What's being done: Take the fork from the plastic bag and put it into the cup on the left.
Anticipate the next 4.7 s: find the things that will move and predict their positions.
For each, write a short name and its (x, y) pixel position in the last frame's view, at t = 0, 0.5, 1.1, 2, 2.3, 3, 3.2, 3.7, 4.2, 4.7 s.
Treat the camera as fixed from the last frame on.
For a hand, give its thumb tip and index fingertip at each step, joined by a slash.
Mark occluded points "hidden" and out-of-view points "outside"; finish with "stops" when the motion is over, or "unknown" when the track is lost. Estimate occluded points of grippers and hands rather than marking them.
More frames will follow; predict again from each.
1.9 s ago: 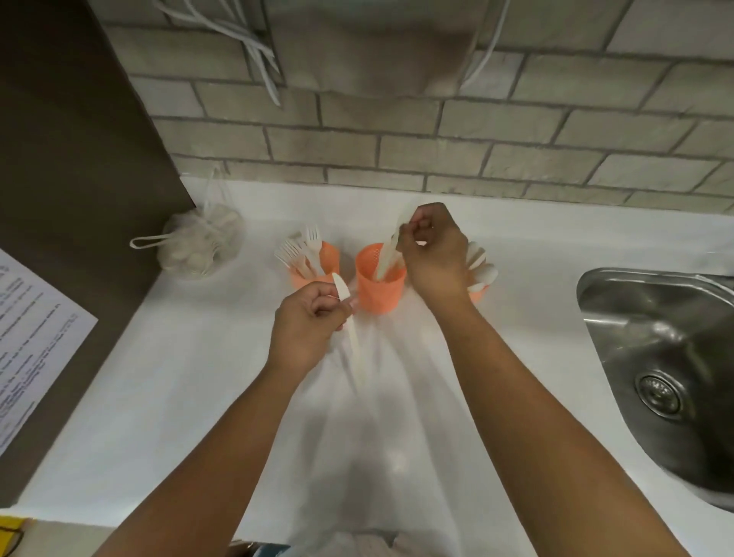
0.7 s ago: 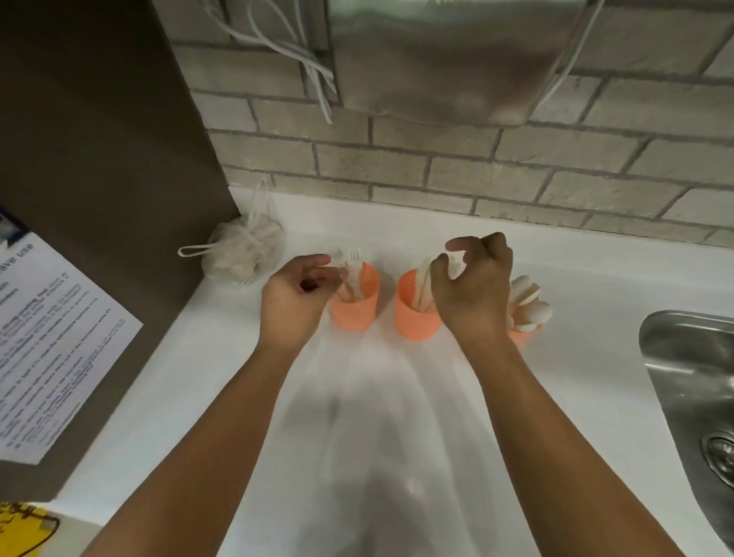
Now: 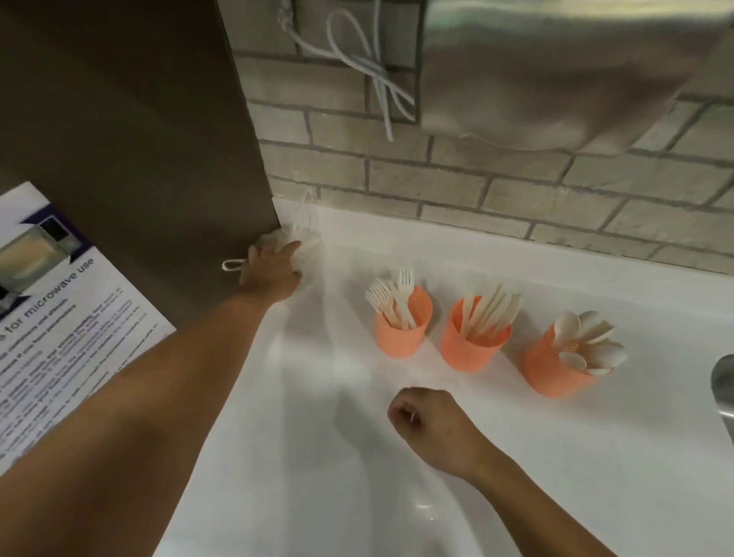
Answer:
translucent plastic bag of cutlery: (289, 247) (286, 277) (324, 448) (503, 477) (504, 478) (502, 475) (505, 480) (546, 517) (499, 512) (499, 491)
left hand: (297, 271)/(294, 243) (285, 298)/(279, 316) (323, 528)/(325, 516) (510, 500)/(510, 501) (474, 485)/(473, 482) (505, 468)/(497, 481) (484, 436)/(471, 475) (501, 426)/(537, 447) (526, 476)/(512, 472) (490, 526)/(502, 490)
right hand: (399, 414)/(394, 425) (417, 414)/(409, 425) (350, 476)/(330, 435) (544, 511)/(544, 508) (586, 489)/(584, 494) (549, 492)/(551, 472) (594, 456)/(588, 489) outside/(715, 556) (572, 545)/outside outside/(573, 556)

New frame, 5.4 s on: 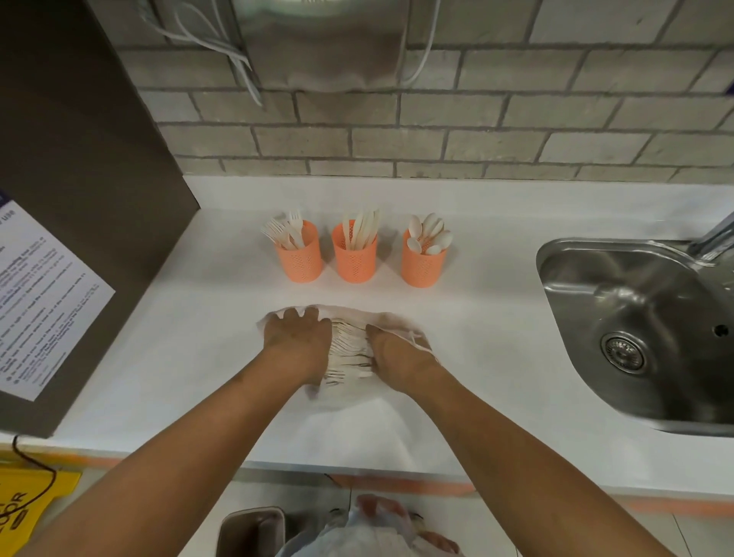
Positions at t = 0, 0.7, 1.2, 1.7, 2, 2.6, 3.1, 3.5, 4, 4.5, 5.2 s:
small bunch of white plastic forks: hidden (386, 307) (361, 278) (302, 257) (282, 252) (273, 238) (279, 240) (251, 242) (252, 245) (255, 243) (265, 243)
white plastic fork: hidden hidden hidden hidden hidden hidden (292, 229) (297, 218) (293, 208) (283, 218) hidden
left hand: (312, 392)/(320, 324) (349, 346)/(336, 305) (384, 264)/(396, 277) (299, 219)/(318, 240) (278, 216)/(302, 248) (269, 212)/(295, 245) (269, 228)/(287, 241) (248, 231)/(263, 240) (251, 232)/(265, 240) (254, 226)/(269, 241) (267, 219)/(294, 240)
right hand: (430, 387)/(413, 382) (381, 324)/(380, 318) (376, 295)/(376, 285) (361, 227)/(354, 240) (289, 220)/(299, 237) (275, 208)/(277, 227) (299, 223)/(291, 233) (313, 191)/(311, 202) (295, 191)/(298, 195) (291, 198)/(290, 186) (269, 208)/(266, 209)

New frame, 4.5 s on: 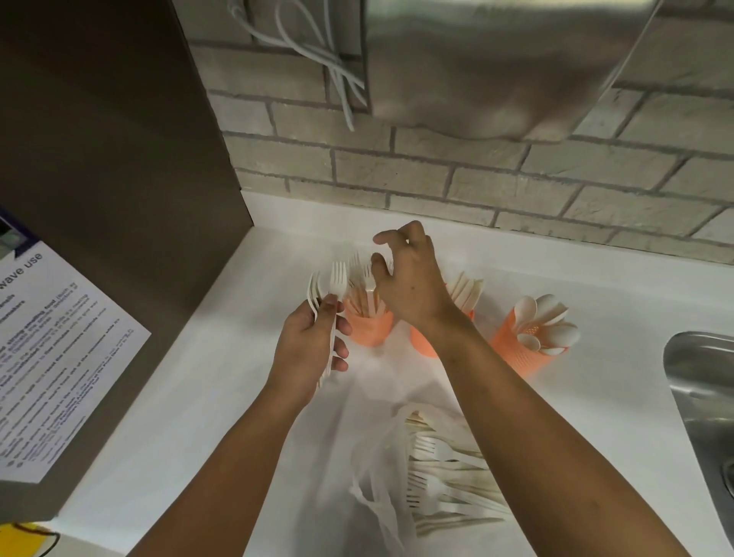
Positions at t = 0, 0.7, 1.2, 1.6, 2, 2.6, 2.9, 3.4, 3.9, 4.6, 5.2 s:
small bunch of white plastic forks: (329, 316) (347, 328) (353, 324) (383, 256) (372, 288) hidden hidden hidden hidden hidden hidden
white plastic fork: hidden hidden hidden (302, 316) (318, 316) (328, 320) (326, 324) (379, 262) (376, 304) hidden hidden
left hand: (331, 294)/(345, 313) (357, 301)/(385, 329) (361, 297)/(391, 322) (313, 293)/(340, 308) (334, 291)/(354, 309) (344, 304)/(351, 298) (337, 308)/(340, 310) (360, 299)/(367, 301) (369, 345)/(367, 328) (394, 430)/(381, 370) (386, 445)/(389, 393)
right hand: (379, 257)/(378, 240) (357, 280)/(351, 279) (360, 278)/(359, 282) (408, 218)/(410, 228) (377, 273)/(382, 266) (358, 264)/(357, 227) (360, 260)/(356, 233) (399, 222)/(395, 227) (389, 280)/(385, 263) (445, 500)/(451, 441) (443, 525)/(449, 466)

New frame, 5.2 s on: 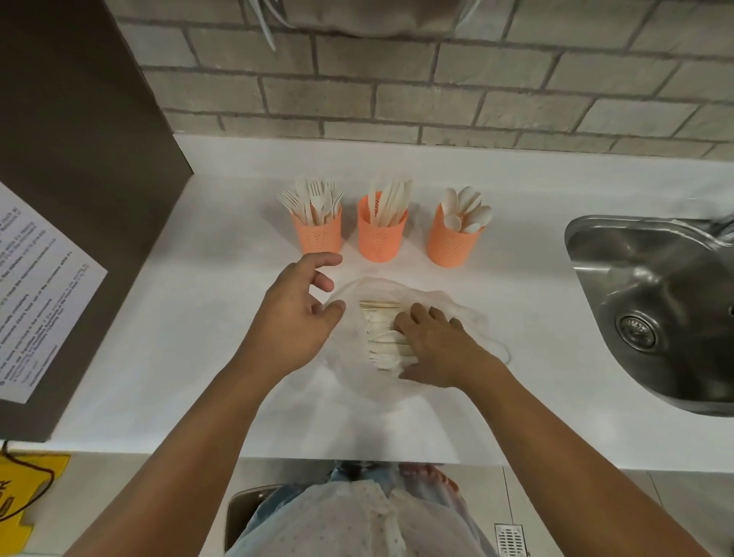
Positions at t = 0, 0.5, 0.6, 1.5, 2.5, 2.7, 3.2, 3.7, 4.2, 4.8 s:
large bunch of white plastic cutlery: hidden (393, 340) (395, 338) (457, 263) (435, 251) (423, 235) (399, 255) (366, 255) (279, 244) (270, 239)
white plastic fork: hidden hidden hidden hidden hidden hidden (429, 243) (438, 228) (324, 150) hidden
left hand: (340, 297)/(337, 256) (334, 297)/(344, 262) (329, 294)/(343, 264) (401, 237)/(386, 205) (429, 222)/(418, 197) (447, 217)/(422, 196) (410, 218)/(409, 219) (358, 210)/(370, 211) (279, 197)/(289, 198) (273, 194)/(284, 197)
right hand: (400, 373)/(401, 331) (401, 366)/(404, 342) (397, 360)/(403, 342) (425, 261)/(426, 251) (428, 292)/(423, 278) (421, 273)/(412, 249) (428, 244)/(414, 266) (433, 218)/(425, 206) (339, 131)/(325, 118) (284, 161)/(280, 165)

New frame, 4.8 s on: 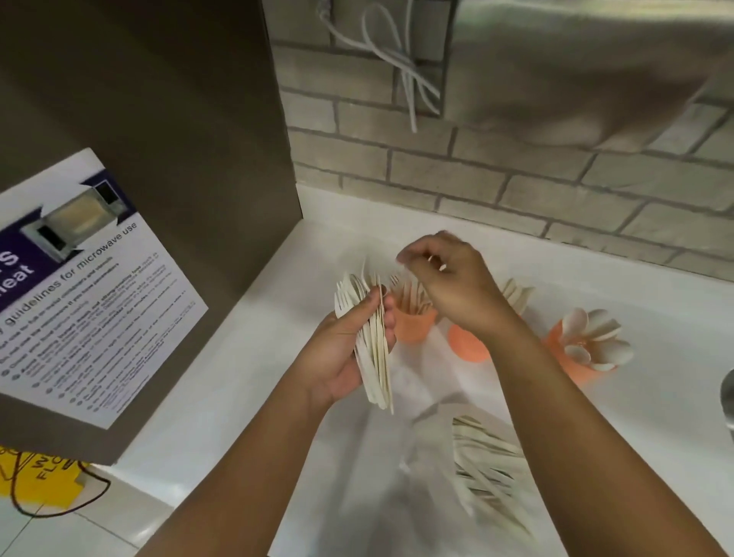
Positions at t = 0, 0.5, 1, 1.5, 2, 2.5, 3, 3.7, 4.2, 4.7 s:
large bunch of white plastic cutlery: (368, 339) (377, 333) (383, 343) (385, 338) (393, 338) (426, 345) (409, 352) (395, 337) (398, 343) (370, 340)
white plastic knife: hidden hidden (403, 333) (420, 308) (535, 259) hidden hidden hidden hidden hidden
white plastic knife: hidden hidden hidden hidden hidden hidden (430, 349) (501, 285) hidden hidden
white plastic fork: hidden hidden hidden hidden hidden hidden hidden hidden (430, 317) (437, 272)
left hand: (384, 291)/(394, 296) (398, 297)/(409, 303) (403, 301)/(423, 311) (415, 319)/(420, 308) (421, 301)/(426, 308) (458, 311)/(462, 324) (442, 317)/(458, 334) (427, 316)/(422, 309) (437, 322)/(435, 314) (406, 318)/(405, 305)
right hand: (404, 258)/(398, 261) (401, 283)/(392, 277) (404, 293)/(410, 285) (430, 266)/(432, 277) (561, 231)/(559, 251) (481, 277)/(479, 258) (447, 293)/(449, 293) (555, 247)/(541, 245) (442, 290)/(442, 285) (458, 257)/(452, 229)

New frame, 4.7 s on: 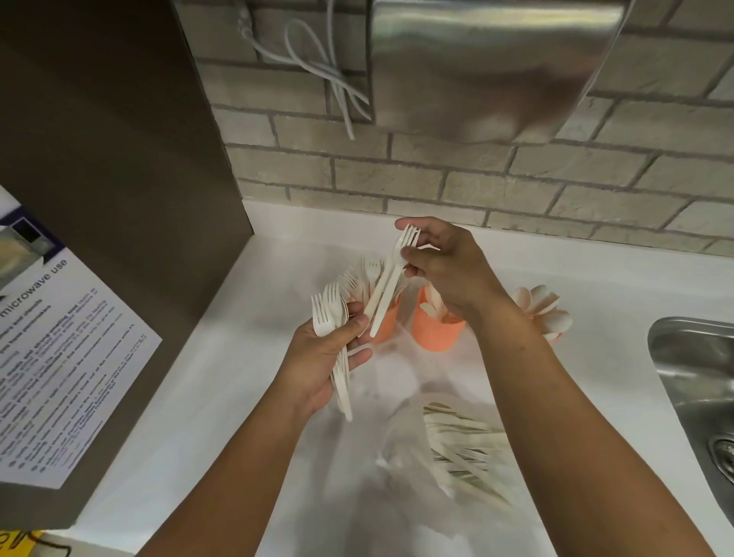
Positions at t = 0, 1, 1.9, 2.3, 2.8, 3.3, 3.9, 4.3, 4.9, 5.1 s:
large bunch of white plastic cutlery: (335, 345) (330, 339) (382, 336) (379, 336) (368, 342) (364, 326) (367, 323) (379, 335) (418, 343) (435, 349)
white plastic knife: (390, 289) (381, 258) (445, 285) (450, 280) hidden hidden hidden hidden hidden hidden
white plastic spoon: hidden hidden hidden hidden hidden hidden hidden (404, 316) (479, 325) (519, 319)
left hand: (366, 318)/(364, 306) (360, 311)/(358, 303) (419, 317)/(416, 307) (414, 314)/(409, 307) (401, 315)/(395, 309) (387, 287)/(398, 294) (382, 284)/(390, 290) (395, 298)/(407, 311) (430, 316)/(450, 315) (459, 319)/(466, 311)
right hand: (407, 254)/(398, 228) (393, 256)/(378, 225) (480, 253)/(474, 251) (493, 245)/(496, 246) (471, 261)/(470, 252) (367, 344)/(377, 347) (370, 327)/(375, 338) (391, 324)/(389, 345) (467, 330)/(454, 347) (516, 328)/(499, 329)

